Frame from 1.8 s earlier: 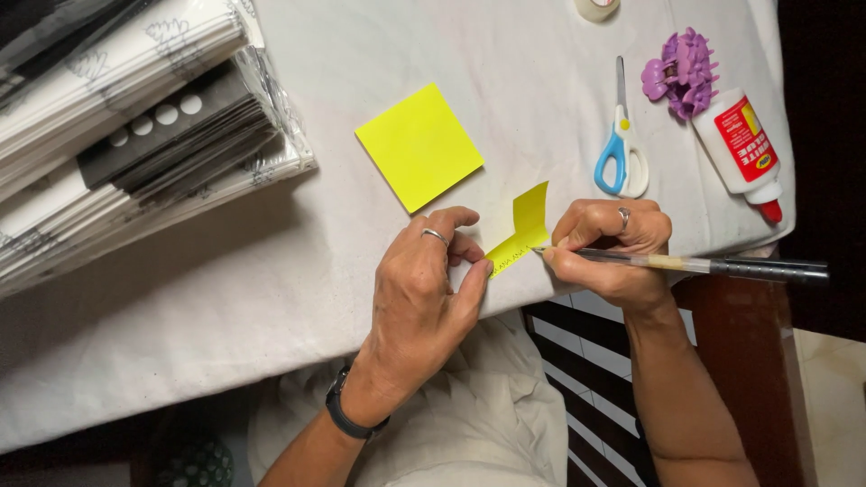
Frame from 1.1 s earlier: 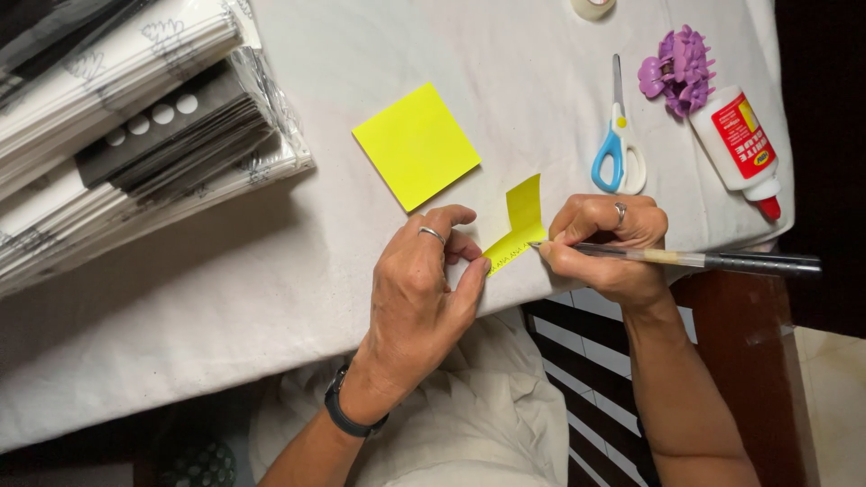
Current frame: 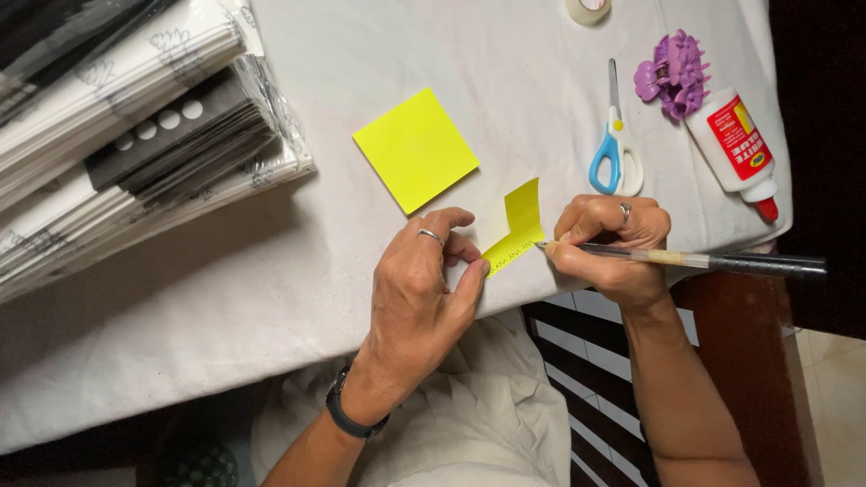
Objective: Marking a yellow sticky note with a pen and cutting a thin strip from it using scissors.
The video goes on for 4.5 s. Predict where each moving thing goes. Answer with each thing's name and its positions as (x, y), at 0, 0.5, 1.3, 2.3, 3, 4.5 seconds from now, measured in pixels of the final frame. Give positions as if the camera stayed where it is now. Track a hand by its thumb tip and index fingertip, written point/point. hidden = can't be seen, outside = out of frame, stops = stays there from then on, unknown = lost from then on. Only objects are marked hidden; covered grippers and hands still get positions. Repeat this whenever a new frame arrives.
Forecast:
black and clear pen: (681, 258) (685, 250) (688, 251) (686, 250) (690, 250) (512, 118)
left hand: (477, 258)/(471, 217) (478, 260)/(471, 219) (478, 259)/(471, 218) (478, 259)/(470, 219) (478, 259)/(471, 218) (499, 251)/(487, 256)
right hand: (548, 239)/(574, 256) (554, 236)/(579, 250) (554, 237)/(578, 253) (557, 233)/(580, 249) (559, 233)/(583, 248) (608, 185)/(639, 187)

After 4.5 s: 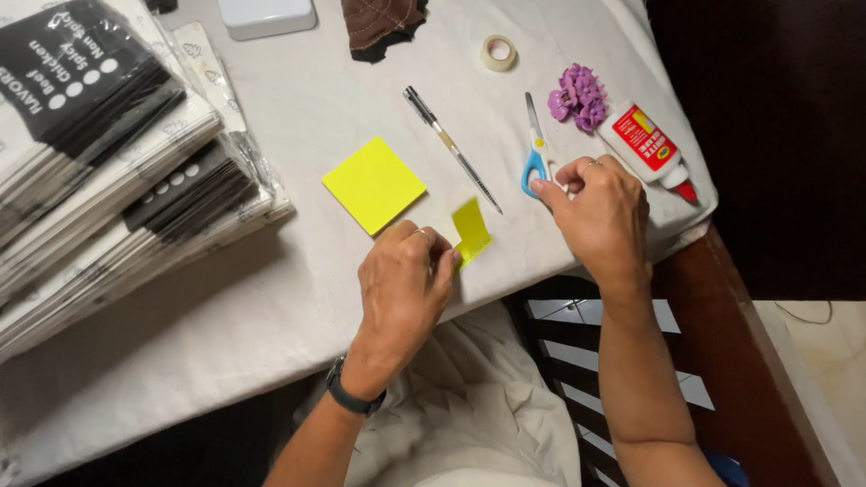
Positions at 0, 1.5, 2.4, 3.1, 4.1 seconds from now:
blue and white scissors: (539, 149) (495, 294) stops
L-shaped yellow sticky note: (471, 233) (445, 216) (449, 233) (448, 233) (455, 254)
left hand: (451, 252)/(442, 258) (459, 240)/(451, 249) (464, 256)/(434, 283) (462, 257)/(454, 266) (471, 278)/(461, 286)
right hand: (538, 189)/(564, 186) (489, 330)/(498, 337) (486, 320)/(496, 327) (487, 318)/(491, 331) (489, 322)/(483, 322)

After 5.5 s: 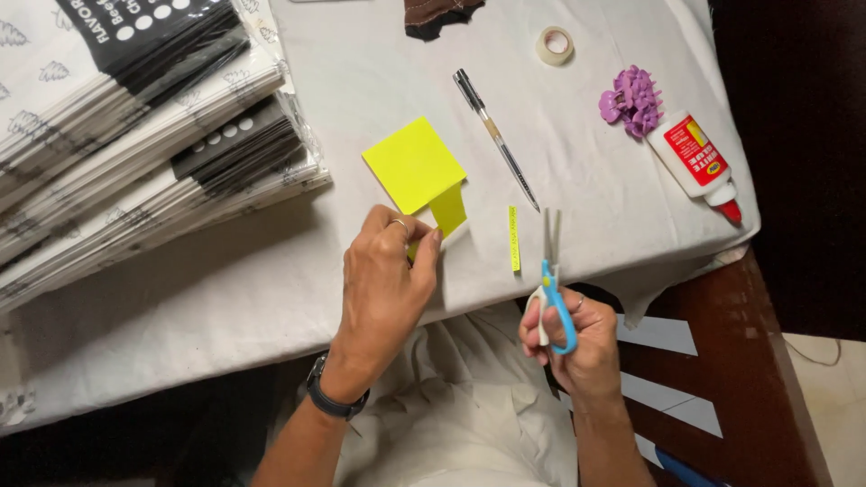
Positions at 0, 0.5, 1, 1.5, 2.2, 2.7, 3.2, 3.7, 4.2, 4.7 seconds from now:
blue and white scissors: (549, 280) (583, 278) (586, 275) (525, 314) (526, 298) (525, 295) (523, 294) (515, 294) (571, 219) (577, 199)
L-shaped yellow sticky note: (448, 216) (424, 197) stops
thin yellow paper strip: (514, 238) (514, 238) (510, 215) (482, 248) (503, 263) (509, 269) (508, 269) (490, 270) (416, 221) (384, 237)
left hand: (430, 233)/(427, 236) (514, 258)/(495, 263) (467, 260)/(488, 264) (448, 258)/(445, 252) (467, 265)/(465, 265) (475, 270)/(472, 271) (474, 273)/(473, 271) (460, 273)/(457, 272) (415, 266)/(386, 236) (379, 276)/(354, 257)
right hand: (546, 303)/(530, 322) (584, 304)/(560, 317) (586, 298)/(561, 313) (522, 340)/(517, 357) (513, 330)/(517, 346) (512, 326)/(516, 343) (515, 324)/(515, 344) (508, 326)/(512, 344) (570, 256)/(609, 218) (519, 240)/(510, 229)

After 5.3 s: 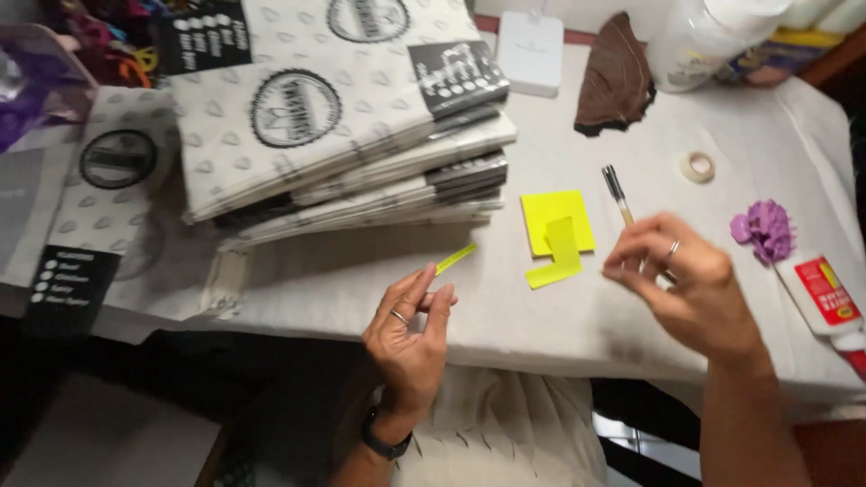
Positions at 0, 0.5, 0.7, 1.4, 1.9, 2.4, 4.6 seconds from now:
tiny yellow paper label: (604, 272) (348, 66) (350, 68) (356, 75) (360, 79) (362, 73) (153, 411)
pack of shawarma wrappers: (332, 68) (332, 68) (332, 68) (332, 68) (332, 68) (356, 69) (204, 350)
left hand: (448, 290)/(436, 269) (434, 288)/(427, 271) (430, 288)/(422, 270) (433, 288)/(420, 268) (437, 291)/(424, 270) (440, 293)/(426, 274) (299, 486)/(327, 455)
right hand: (605, 271)/(608, 264) (360, 56)/(354, 57) (372, 62)/(350, 61) (355, 81)/(379, 44) (354, 75)/(389, 42) (443, 22)/(485, 49) (162, 350)/(164, 318)

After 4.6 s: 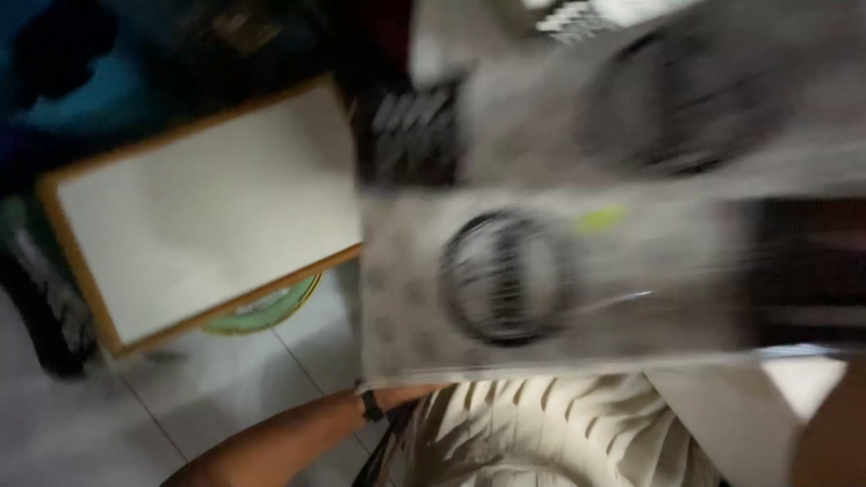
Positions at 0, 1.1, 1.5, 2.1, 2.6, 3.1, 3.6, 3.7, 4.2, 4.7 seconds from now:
thin yellow paper strip: hidden (520, 287) (857, 301) outside outside outside outside outside outside outside
pack of shawarma wrappers: (609, 196) (310, 182) stops
left hand: (435, 333)/(472, 332) (501, 295)/(505, 285) (805, 303)/(820, 289) outside outside outside outside outside outside outside
right hand: (751, 194)/(734, 159) (654, 285)/(639, 269) outside outside outside outside outside outside outside outside

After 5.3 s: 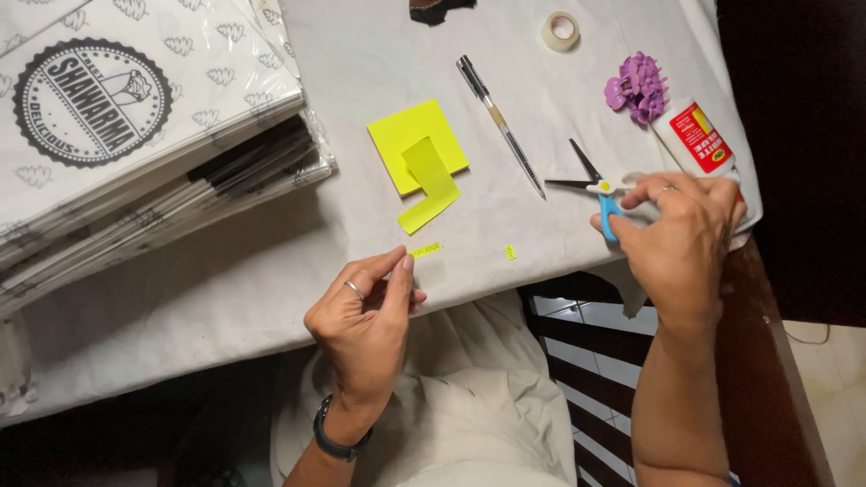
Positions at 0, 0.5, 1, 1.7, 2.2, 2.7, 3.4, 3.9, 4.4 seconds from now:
blue and white scissors: (605, 188) (587, 187) (587, 187) (587, 187) (587, 187) (587, 187) (587, 187) hidden hidden
thin yellow paper strip: (425, 250) (400, 269) (370, 280) (347, 282) (343, 285) (336, 284) (341, 338) (247, 477) outside
tiny yellow paper label: (510, 252) (508, 255) (498, 246) outside outside outside (131, 63) hidden hidden
pack of shawarma wrappers: (74, 57) (74, 57) (74, 57) (74, 57) (74, 57) (74, 57) (162, 39) hidden hidden
left hand: (406, 263)/(405, 253) (379, 281)/(378, 273) (353, 290)/(353, 283) (335, 293)/(333, 284) (330, 293)/(326, 284) (323, 293)/(323, 286) (323, 338)/(325, 336) (233, 476)/(233, 475) outside
right hand: (598, 220)/(630, 202) (515, 259)/(500, 241) (514, 241)/(514, 234) (2, 54)/outside (39, 109)/outside (52, 87)/(14, 44) outside unknown

